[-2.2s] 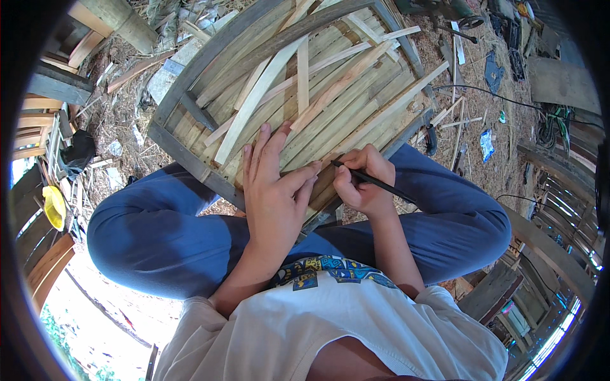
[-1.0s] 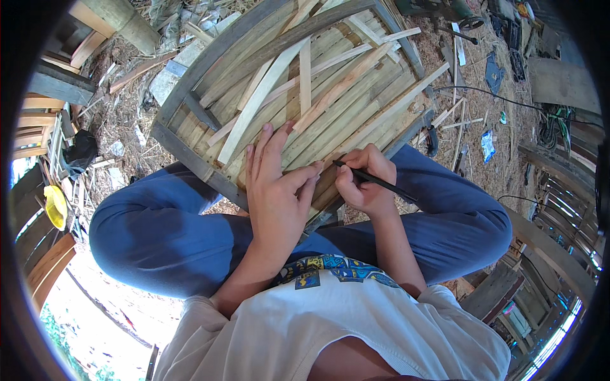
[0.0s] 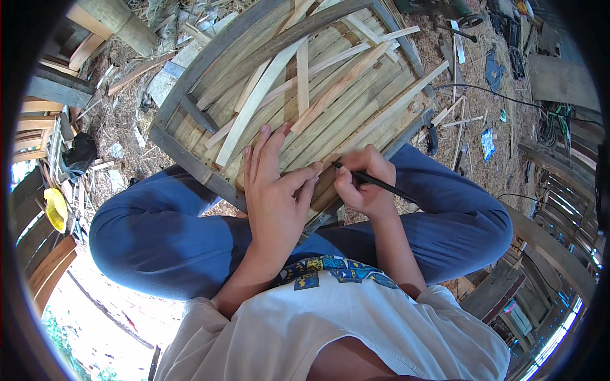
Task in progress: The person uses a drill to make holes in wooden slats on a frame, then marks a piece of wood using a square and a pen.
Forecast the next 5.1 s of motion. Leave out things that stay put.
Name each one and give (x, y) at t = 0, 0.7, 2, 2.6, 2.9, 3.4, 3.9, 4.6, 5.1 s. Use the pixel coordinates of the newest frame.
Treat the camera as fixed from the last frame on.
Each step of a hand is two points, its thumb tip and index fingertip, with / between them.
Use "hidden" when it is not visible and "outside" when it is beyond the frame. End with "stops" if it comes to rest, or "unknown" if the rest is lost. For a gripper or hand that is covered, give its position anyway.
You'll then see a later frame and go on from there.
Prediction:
black pen: (375, 182) (375, 182) (381, 174) (382, 174) (382, 174) (381, 174) (383, 174) (392, 169) (391, 167)
right hand: (336, 174)/(352, 169) (340, 168)/(354, 169) (349, 158)/(362, 161) (347, 158)/(362, 161) (349, 158)/(362, 161) (347, 159)/(362, 162) (349, 158)/(363, 161) (360, 154)/(371, 157) (356, 154)/(370, 156)

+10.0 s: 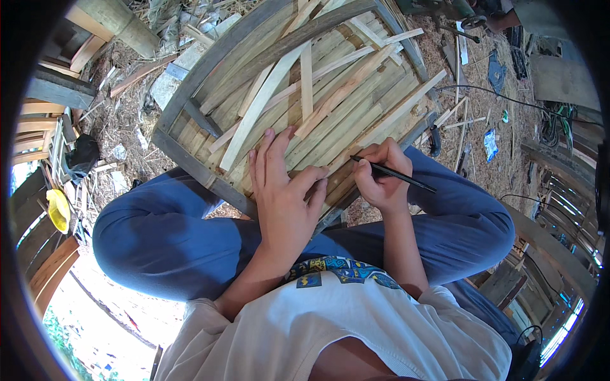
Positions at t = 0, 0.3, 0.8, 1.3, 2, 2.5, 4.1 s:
right hand: (359, 159)/(372, 163) (355, 162)/(369, 163) (363, 160)/(376, 164) (361, 158)/(375, 162) (360, 160)/(374, 161) (359, 160)/(374, 161) (371, 153)/(383, 157)

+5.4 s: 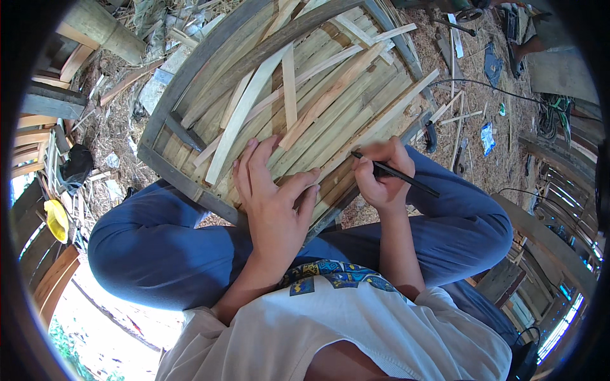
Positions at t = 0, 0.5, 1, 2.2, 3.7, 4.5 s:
black pen: (396, 173) (396, 174) (403, 170) (401, 168) (401, 168) (409, 149)
long pale wooden strip: hidden (377, 125) (373, 128) (373, 127) (374, 126) (388, 112)
wide tan wooden slat: (332, 91) (332, 91) (332, 91) (332, 91) (332, 91) (360, 81)
right hand: (359, 157)/(374, 160) (362, 156)/(376, 161) (370, 151)/(382, 156) (367, 151)/(380, 155) (366, 151)/(380, 156) (378, 132)/(385, 134)

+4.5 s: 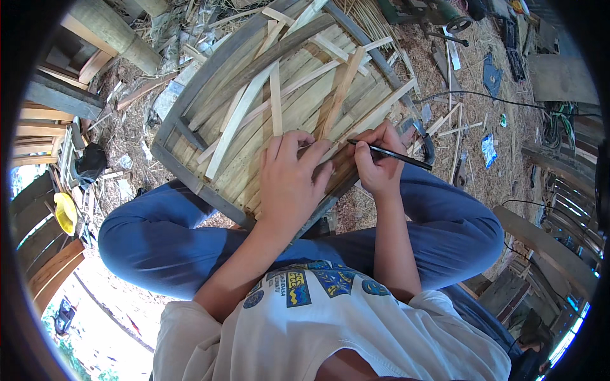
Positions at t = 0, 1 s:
wide tan wooden slat: (341, 92) (326, 92)

